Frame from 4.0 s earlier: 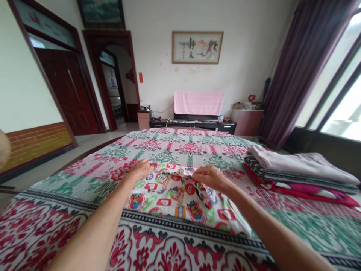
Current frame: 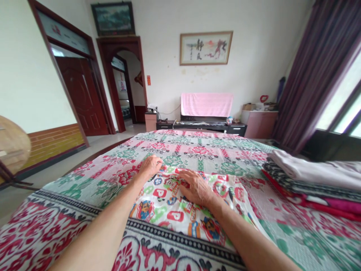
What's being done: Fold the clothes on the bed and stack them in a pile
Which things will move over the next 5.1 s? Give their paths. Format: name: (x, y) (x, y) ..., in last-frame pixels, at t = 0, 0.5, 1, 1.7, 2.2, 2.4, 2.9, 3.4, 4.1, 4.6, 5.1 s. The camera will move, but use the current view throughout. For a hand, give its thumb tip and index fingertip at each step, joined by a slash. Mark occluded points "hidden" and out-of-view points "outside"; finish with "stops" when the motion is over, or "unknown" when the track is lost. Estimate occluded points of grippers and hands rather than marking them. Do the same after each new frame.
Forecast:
left hand: (159, 163)/(161, 164) (160, 164)/(160, 165) (166, 172)/(167, 170) (173, 172)/(169, 165) (175, 172)/(169, 164) (174, 173)/(169, 164) (196, 174)/(195, 176) (189, 167)/(190, 170) (187, 171)/(188, 168) (196, 176)/(191, 176) (196, 178)/(193, 177)
right hand: (182, 187)/(176, 178) (179, 187)/(178, 180) (179, 187)/(177, 177) (178, 189)/(178, 175) (211, 178)/(206, 175) (227, 183)/(221, 176) (231, 186)/(228, 181) (235, 186)/(228, 178) (220, 192)/(214, 181) (220, 192)/(214, 181) (212, 190)/(207, 189)

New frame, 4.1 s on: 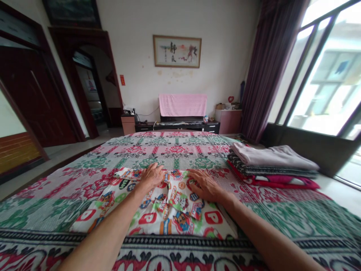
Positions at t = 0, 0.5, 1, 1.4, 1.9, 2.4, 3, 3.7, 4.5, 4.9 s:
left hand: (163, 171)/(164, 168) (171, 175)/(168, 176) (171, 176)/(169, 176) (175, 182)/(169, 174) (152, 179)/(148, 174) (146, 182)/(141, 170) (118, 180)/(108, 189) (109, 190)/(104, 189) (97, 207)/(84, 214) (96, 208)/(87, 213)
right hand: (192, 186)/(187, 177) (192, 186)/(187, 177) (183, 185)/(180, 185) (182, 187)/(178, 176) (183, 187)/(179, 178) (183, 187)/(178, 178) (207, 168)/(203, 165) (203, 176)/(200, 174) (136, 170)/(131, 169) (111, 179)/(118, 177)

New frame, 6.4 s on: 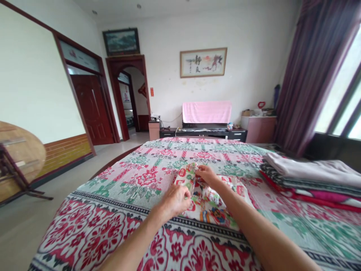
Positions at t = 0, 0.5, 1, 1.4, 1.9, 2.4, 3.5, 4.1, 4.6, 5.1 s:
white cartoon-print child's shirt: (206, 194) (207, 195) (209, 196) (209, 195) (211, 198) (210, 199) (209, 198) (213, 200) (214, 199) (210, 198)
left hand: (188, 200)/(190, 201) (196, 203)/(198, 204) (203, 207)/(206, 206) (208, 208)/(204, 210) (193, 200)/(183, 184) unknown
right hand: (193, 171)/(194, 170) (197, 173)/(196, 167) (200, 173)/(201, 165) (204, 174)/(203, 165) (189, 179)/(183, 174) (187, 178)/(185, 176) (185, 172)/(180, 174) (202, 185)/(196, 181) (201, 196)/(197, 189) (201, 185)/(197, 183)

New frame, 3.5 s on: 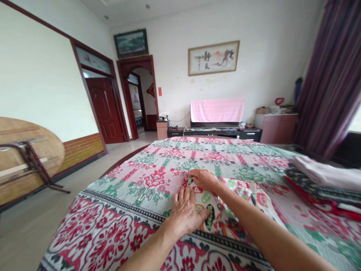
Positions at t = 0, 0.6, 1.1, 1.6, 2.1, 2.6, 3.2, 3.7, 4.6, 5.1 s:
white cartoon-print child's shirt: (223, 205) (228, 208) (229, 207) (225, 206) (223, 205) (226, 204) (253, 210) (254, 208) (252, 215) (254, 214)
left hand: (209, 209)/(193, 188) (208, 210)/(193, 188) (199, 201)/(191, 188) (192, 198)/(179, 210) (191, 208)/(180, 212) (208, 191)/(197, 195) (272, 226)/(264, 226) (283, 235)/(281, 238) (260, 215)/(244, 194) (273, 226)/(253, 200)
right hand: (195, 175)/(189, 176) (214, 190)/(208, 185) (214, 202)/(209, 194) (214, 190)/(209, 188) (187, 176)/(192, 175) (202, 164)/(203, 167) (248, 180)/(249, 183) (258, 185)/(255, 183) (259, 188)/(257, 183) (261, 186)/(259, 179)

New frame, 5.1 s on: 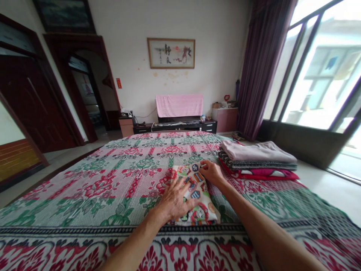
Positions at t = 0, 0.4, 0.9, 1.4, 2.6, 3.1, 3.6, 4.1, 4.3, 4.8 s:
white cartoon-print child's shirt: (193, 194) (194, 197) (193, 196) (193, 199) (192, 180) (166, 174) (168, 181) (170, 191) (170, 190) (170, 187)
left hand: (199, 201)/(191, 183) (199, 204)/(192, 184) (197, 204)/(190, 183) (198, 204)/(188, 182) (190, 192)/(188, 199) (154, 163)/(151, 167) (147, 169)/(146, 171) (150, 174)/(149, 179) (151, 180)/(149, 171) (149, 177)/(146, 169)
right hand: (201, 169)/(200, 164) (191, 175)/(184, 170) (190, 175)/(186, 174) (183, 175)/(178, 171) (199, 170)/(192, 168) (194, 170)/(187, 170) (189, 164)/(187, 166) (187, 168)/(187, 172) (187, 173)/(186, 171) (186, 170)/(186, 171)

